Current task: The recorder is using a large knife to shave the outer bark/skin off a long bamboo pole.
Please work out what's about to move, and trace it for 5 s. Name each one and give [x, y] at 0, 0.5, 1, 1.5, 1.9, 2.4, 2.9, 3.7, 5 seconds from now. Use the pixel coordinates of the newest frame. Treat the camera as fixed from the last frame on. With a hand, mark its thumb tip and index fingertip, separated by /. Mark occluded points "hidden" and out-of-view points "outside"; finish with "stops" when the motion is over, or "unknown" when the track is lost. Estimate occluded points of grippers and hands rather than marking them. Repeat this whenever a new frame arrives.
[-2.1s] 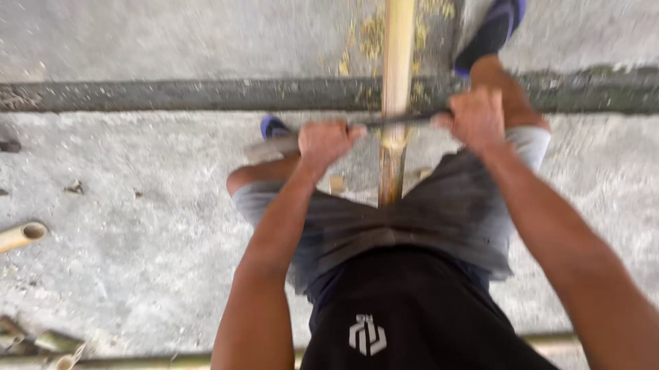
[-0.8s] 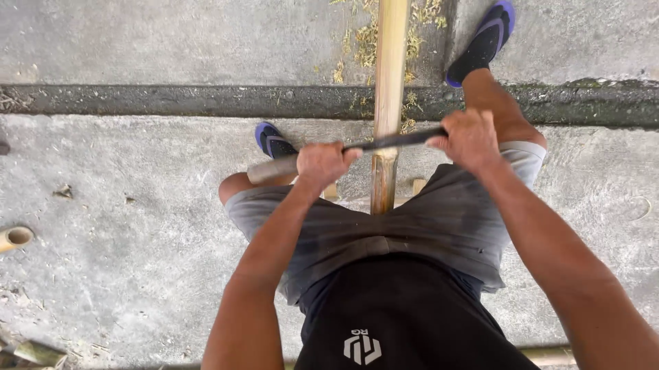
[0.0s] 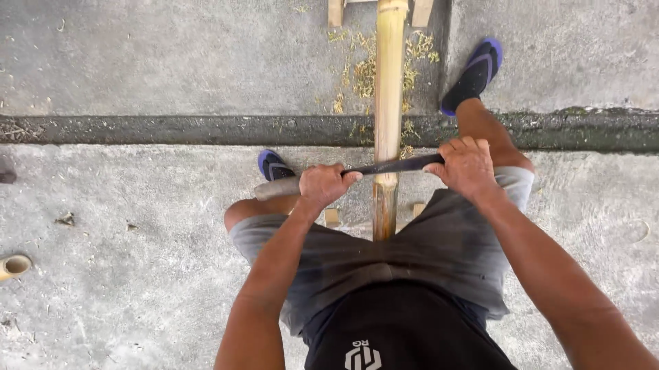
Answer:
large machete with wooden handle: [375, 169] [378, 132] [387, 80] [386, 59] [386, 44] [387, 42] [390, 39] [380, 16] [368, 25]
left hand: [361, 175]/[340, 176] [344, 161]/[325, 156] [331, 89]/[316, 81] [334, 51]/[314, 57] [331, 38]/[314, 42] [331, 36]/[314, 42] [335, 25]/[314, 36] [322, 14]/[313, 18] [309, 14]/[301, 19]
right hand: [425, 170]/[442, 156] [435, 125]/[449, 113] [454, 73]/[458, 56] [464, 48]/[459, 31] [465, 29]/[465, 15] [463, 31]/[465, 25] [470, 13]/[469, 9] [460, 17]/[456, 12] [445, 26]/[439, 14]

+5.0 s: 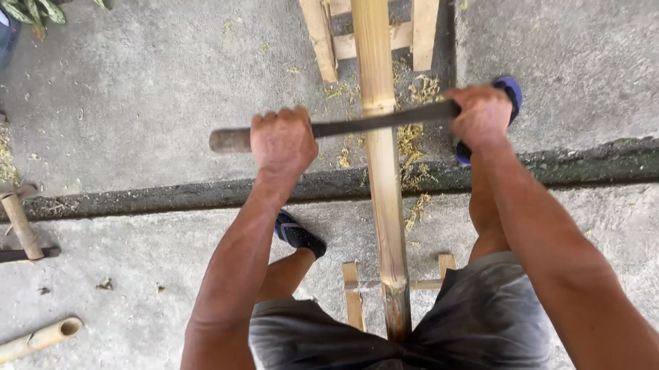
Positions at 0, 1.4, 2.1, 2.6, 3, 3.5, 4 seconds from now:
large machete with wooden handle: [369, 123] [371, 130] [372, 115] [393, 128] [395, 102] [397, 120] [404, 98]
left hand: [304, 125]/[295, 133] [298, 128]/[298, 129] [308, 121]/[306, 128] [318, 137]/[309, 143] [319, 124]/[312, 130] [328, 121]/[317, 127] [327, 113]/[320, 117]
right hand: [456, 110]/[448, 99] [461, 106]/[451, 88] [457, 106]/[449, 89] [473, 85]/[476, 87] [483, 78]/[484, 78] [492, 76]/[495, 75] [504, 59]/[499, 54]

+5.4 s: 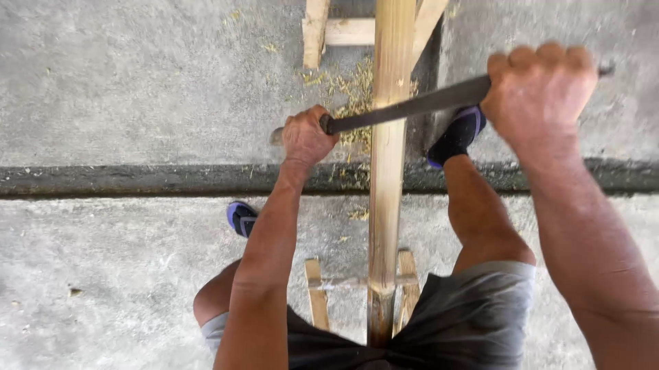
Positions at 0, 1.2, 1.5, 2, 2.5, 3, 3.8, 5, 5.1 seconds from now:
large machete with wooden handle: [407, 108] [367, 97] [284, 164] [286, 243] [268, 267] [274, 275] [306, 259] [310, 244] [312, 247]
long bamboo pole: [388, 149] [388, 149] [388, 149] [388, 149] [388, 149] [394, 185] [373, 175] [372, 157] [373, 156]
left hand: [334, 130]/[326, 125] [316, 152]/[310, 148] [331, 239]/[323, 241] [338, 296]/[333, 297] [318, 301]/[321, 296] [321, 307]/[321, 304] [337, 295]/[334, 295] [340, 279]/[338, 279] [342, 281]/[340, 281]
right hand: [491, 59]/[517, 82] [447, 31]/[450, 8] [402, 79]/[402, 40] [380, 229]/[371, 207] [410, 252]/[404, 245] [388, 274]/[404, 231] [368, 289]/[361, 260] [357, 268]/[381, 239] [357, 268]/[380, 239]

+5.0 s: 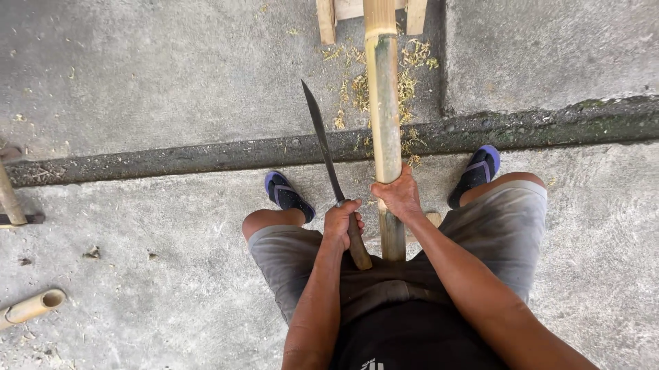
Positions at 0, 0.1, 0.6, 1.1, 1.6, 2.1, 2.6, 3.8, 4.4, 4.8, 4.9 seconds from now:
large machete with wooden handle: [332, 173] [333, 174] [335, 186] [333, 182] [325, 163] [338, 160] [380, 104] [350, 20] [365, 79] [370, 132] [372, 140]
long bamboo pole: [384, 103] [385, 101] [385, 107] [390, 101] [401, 104] [386, 102] stops
left hand: [359, 201]/[358, 205] [361, 203]/[360, 207] [363, 212]/[362, 212] [362, 209]/[361, 210] [345, 194]/[352, 206] [356, 206]/[355, 209] [338, 153]/[334, 150] [352, 24]/[325, 37] [358, 86]/[331, 100] [358, 140]/[332, 150] [358, 150]/[332, 159]
right hand: [372, 186]/[394, 164] [373, 185]/[393, 164] [377, 201]/[398, 176] [380, 191]/[402, 170] [384, 188]/[405, 169] [382, 173]/[420, 137] [427, 80]/[434, 64] [413, 16]/[428, 14] [416, 76]/[440, 64] [412, 131]/[434, 115] [413, 138]/[434, 123]

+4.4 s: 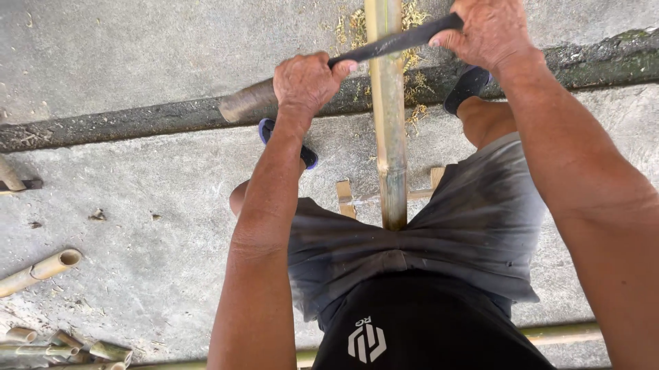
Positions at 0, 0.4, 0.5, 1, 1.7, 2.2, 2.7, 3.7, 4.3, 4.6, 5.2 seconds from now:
large machete with wooden handle: [366, 52] [372, 119] [375, 128] [371, 166] [374, 78] [365, 2] [369, 25] [374, 165] [365, 73] [360, 31] [372, 100]
left hand: [356, 67]/[325, 79] [357, 133]/[329, 139] [358, 143]/[329, 149] [360, 177]/[335, 182] [358, 89]/[330, 108] [357, 17]/[324, 27] [355, 40]/[326, 53] [363, 176]/[337, 183] [351, 87]/[322, 101] [354, 44]/[324, 51] [360, 113]/[332, 120]
right hand: [429, 46]/[460, 28] [421, 116]/[448, 94] [422, 125]/[448, 105] [421, 163]/[443, 145] [424, 72]/[450, 60] unknown

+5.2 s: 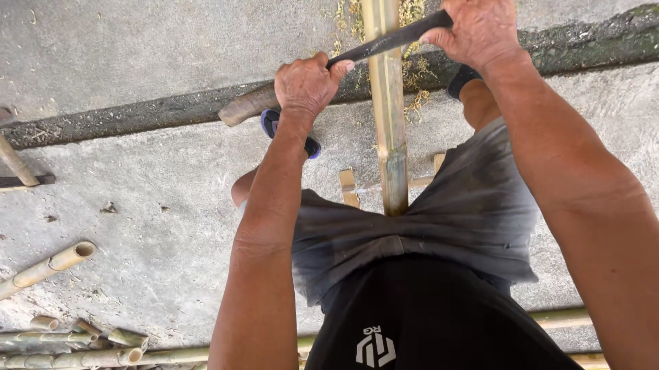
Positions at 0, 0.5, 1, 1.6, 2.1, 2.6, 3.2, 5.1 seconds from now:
large machete with wooden handle: [367, 50] [372, 144] [378, 137] outside outside outside [370, 57] outside
left hand: [353, 64]/[324, 75] [362, 155]/[336, 164] [365, 148]/[339, 155] outside/[317, 6] outside outside [354, 71]/[329, 79] [346, 8]/[317, 24]
right hand: [422, 40]/[452, 15] [420, 137]/[452, 121] [433, 135]/[460, 120] outside outside outside [438, 58]/[464, 22] outside

